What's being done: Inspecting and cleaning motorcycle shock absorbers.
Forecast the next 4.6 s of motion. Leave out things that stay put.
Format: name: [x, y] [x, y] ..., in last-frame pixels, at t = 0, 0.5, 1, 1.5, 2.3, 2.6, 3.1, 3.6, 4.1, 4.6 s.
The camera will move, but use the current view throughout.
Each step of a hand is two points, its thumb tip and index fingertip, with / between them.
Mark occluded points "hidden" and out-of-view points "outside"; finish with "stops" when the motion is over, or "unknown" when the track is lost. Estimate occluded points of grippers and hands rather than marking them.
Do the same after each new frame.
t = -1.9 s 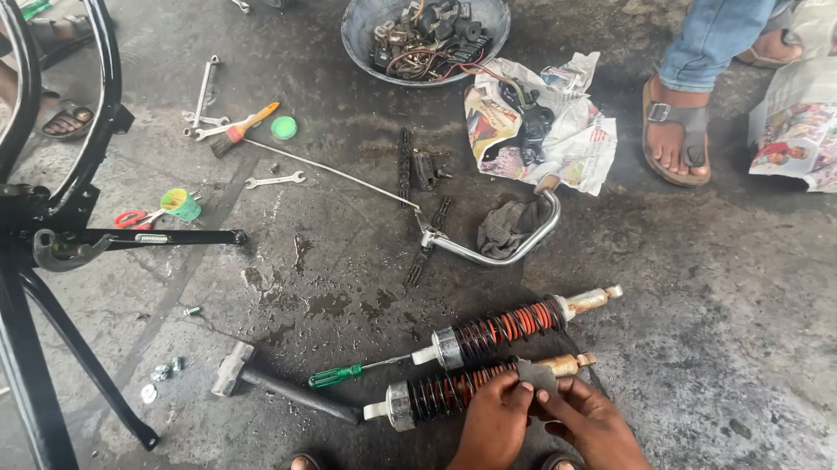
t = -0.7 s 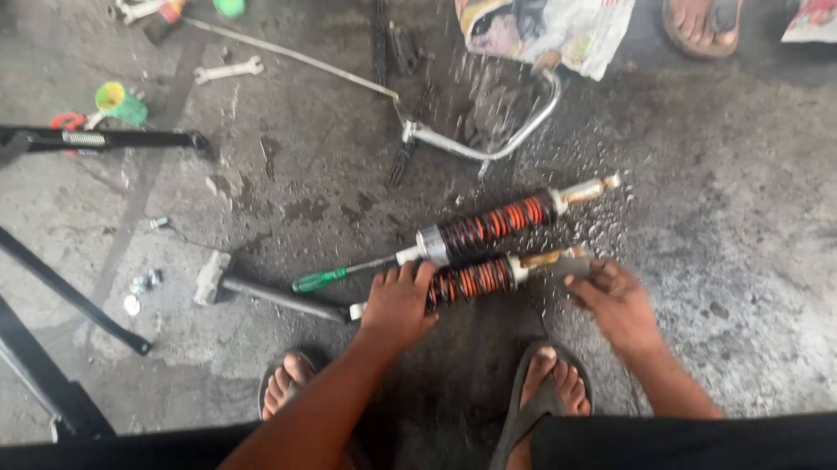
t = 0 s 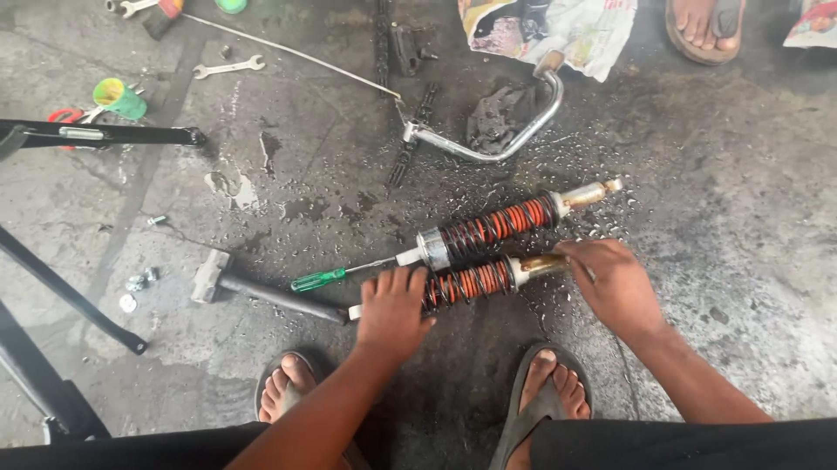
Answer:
shock absorber with black and orange springs: [464, 283] [464, 284] [467, 281] [466, 298] [445, 319] [450, 321] [445, 316] [452, 315] [447, 314] [435, 319]
small gray piece of sandpaper: hidden hidden hidden [610, 266] [540, 235] hidden hidden hidden [519, 297] [549, 291]
left hand: [432, 323]/[421, 266] [433, 321]/[419, 279] [432, 317]/[420, 273] [456, 327]/[426, 279] [420, 354]/[418, 309] [418, 358]/[415, 307] [421, 347]/[418, 301] [420, 347]/[417, 302] [416, 345]/[414, 304] [534, 306]/[510, 265]
right hand: [570, 264]/[561, 247] [571, 270]/[556, 254] [569, 264]/[559, 248] [622, 266]/[616, 254] [544, 264]/[533, 249] [531, 335]/[526, 289] [507, 348]/[507, 290] [527, 333]/[528, 285] [536, 311]/[530, 289] [559, 296]/[548, 295]

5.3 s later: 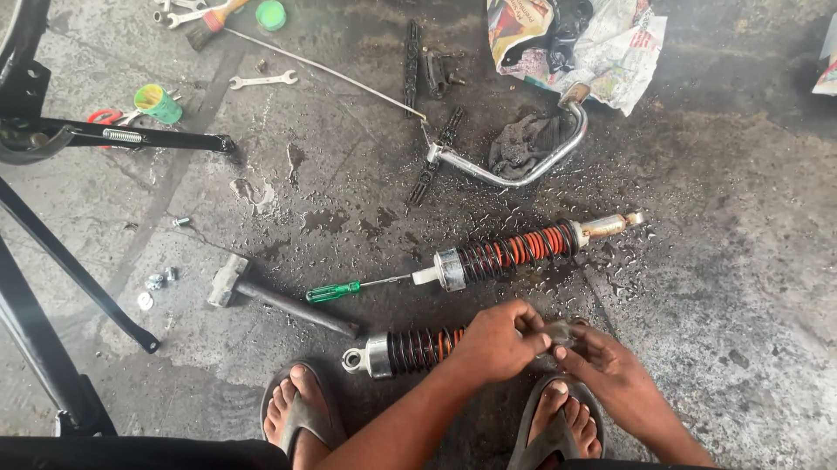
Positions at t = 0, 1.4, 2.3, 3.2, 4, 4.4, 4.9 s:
shock absorber with black and orange springs: [455, 347] [465, 334] [477, 322] [480, 195] [456, 182] [453, 195] [429, 236]
small gray piece of sandpaper: [560, 334] [529, 322] hidden [614, 206] [646, 193] [600, 188] [664, 247]
left hand: [544, 342]/[534, 329] [489, 353]/[486, 313] [520, 353]/[532, 283] [525, 208]/[566, 152] [514, 243]/[554, 165] [507, 239]/[544, 171] [487, 291]/[516, 225]
right hand: [562, 355]/[556, 334] [529, 383]/[537, 329] [555, 329]/[542, 294] [607, 242]/[602, 228] [704, 116]/[631, 160] [593, 242]/[611, 217] [670, 153]/[645, 177]

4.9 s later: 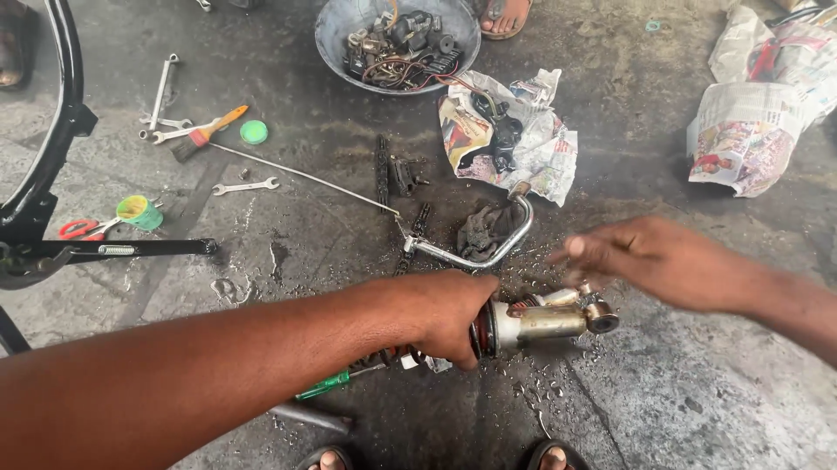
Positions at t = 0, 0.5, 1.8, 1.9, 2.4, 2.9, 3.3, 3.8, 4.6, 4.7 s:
shock absorber with black and orange springs: [418, 329] [405, 336] [386, 315] [392, 322] [403, 299] [409, 291] [403, 295] [412, 307] [416, 331] [410, 347]
small gray piece of sandpaper: [590, 319] [643, 360] [516, 292] [511, 286] [512, 248] hidden hidden hidden hidden hidden
left hand: [469, 371]/[481, 313] [448, 369]/[457, 310] [442, 353]/[455, 278] [448, 360]/[461, 277] [460, 324]/[466, 251] [460, 320]/[472, 249] [455, 323]/[455, 248] [483, 340]/[472, 265] [466, 368]/[466, 290] [473, 383]/[471, 299]
right hand: [580, 253]/[566, 267] [630, 272]/[609, 254] [539, 333]/[502, 277] [524, 366]/[492, 313] [552, 335]/[519, 247] [537, 298]/[538, 274] [501, 303]/[489, 232] [532, 326]/[540, 301] [517, 334]/[517, 298] [532, 348]/[543, 314]

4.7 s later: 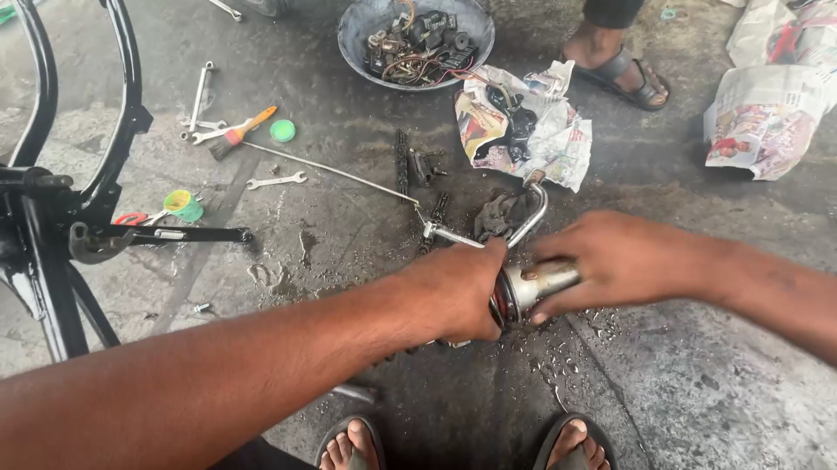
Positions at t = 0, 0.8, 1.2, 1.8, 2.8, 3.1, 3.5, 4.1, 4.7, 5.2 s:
shock absorber with black and orange springs: [432, 307] [394, 322] [398, 327] [394, 336] [392, 345] [395, 343] [400, 355] [406, 367] stops
small gray piece of sandpaper: hidden hidden [596, 380] [508, 361] [485, 292] [517, 318] hidden hidden hidden hidden
left hand: [490, 338]/[488, 265] [442, 343]/[443, 287] [441, 349]/[446, 285] [438, 359]/[444, 296] [442, 366]/[444, 303] [439, 370]/[447, 306] [440, 389]/[456, 334] [443, 404]/[468, 357] [458, 399]/[482, 354] [461, 410]/[479, 354]
right hand: [545, 308]/[557, 278] [610, 316]/[581, 327] [598, 397]/[617, 362] [538, 366]/[521, 358] [514, 345]/[488, 305] [506, 333]/[492, 307] [505, 385]/[520, 375] [507, 447]/[522, 437] [504, 417]/[501, 373] [529, 450]/[520, 430]

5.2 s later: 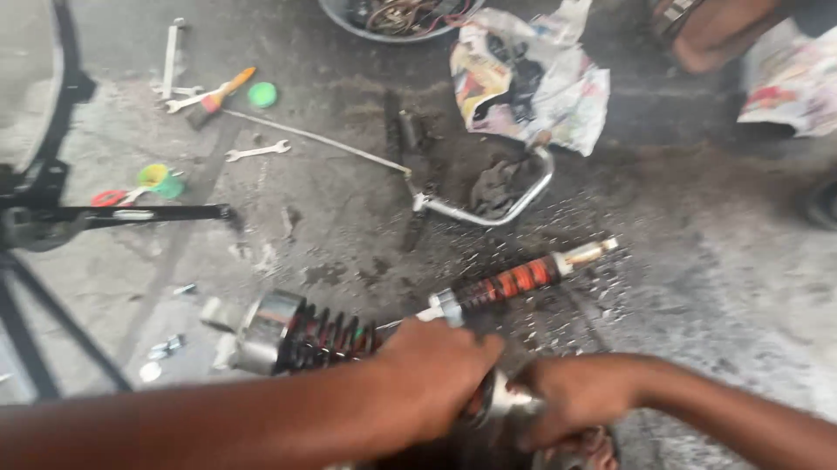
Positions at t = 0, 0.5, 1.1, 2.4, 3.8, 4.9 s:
shock absorber with black and orange springs: [399, 368] [388, 390] [381, 380] [403, 402] [393, 422] [530, 405]
small gray piece of sandpaper: hidden hidden [600, 355] hidden hidden [761, 361]
left hand: [455, 412]/[477, 350] [430, 432]/[464, 365] [437, 424]/[458, 355] [445, 431]/[486, 324] [452, 468]/[474, 369] [587, 364]/[576, 420]
right hand: [531, 453]/[523, 425] outside [565, 396]/[546, 347] [525, 427]/[510, 336] [583, 353]/[561, 373] [787, 358]/[797, 303]

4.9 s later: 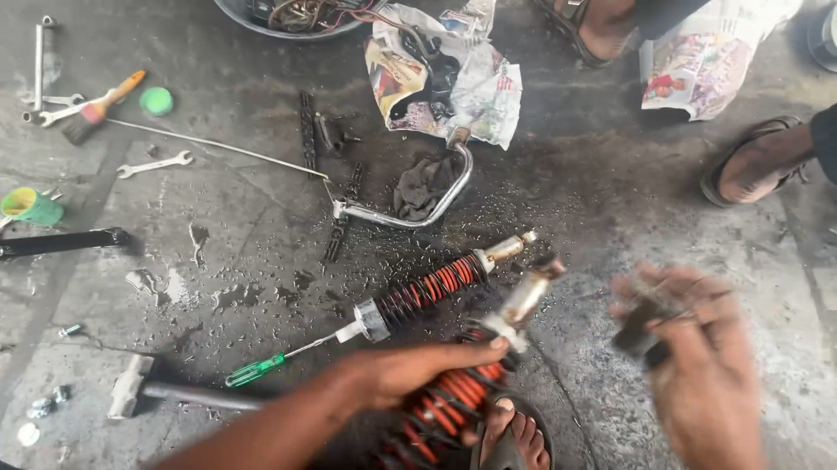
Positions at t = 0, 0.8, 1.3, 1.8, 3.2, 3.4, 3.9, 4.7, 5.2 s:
shock absorber with black and orange springs: [447, 402] [492, 438] [520, 449] hidden [379, 255] [359, 275] [372, 258] [362, 269] [371, 282]
small gray piece of sandpaper: [642, 330] [564, 345] hidden hidden hidden hidden [523, 308] hidden hidden
left hand: [497, 354]/[493, 409] [513, 366]/[541, 435] [542, 440]/[559, 418] [558, 423]/[562, 423] [372, 207]/[358, 201] [324, 219]/[362, 186] [322, 204]/[332, 210] [285, 207]/[332, 221] [293, 217]/[337, 206]
right hand: [661, 326]/[666, 275] [590, 349]/[569, 320] [615, 385]/[592, 361] [631, 460]/[627, 443] [472, 351]/[482, 320] [455, 429]/[435, 404] [500, 321]/[526, 305] [486, 367]/[495, 367] [471, 395]/[471, 388]

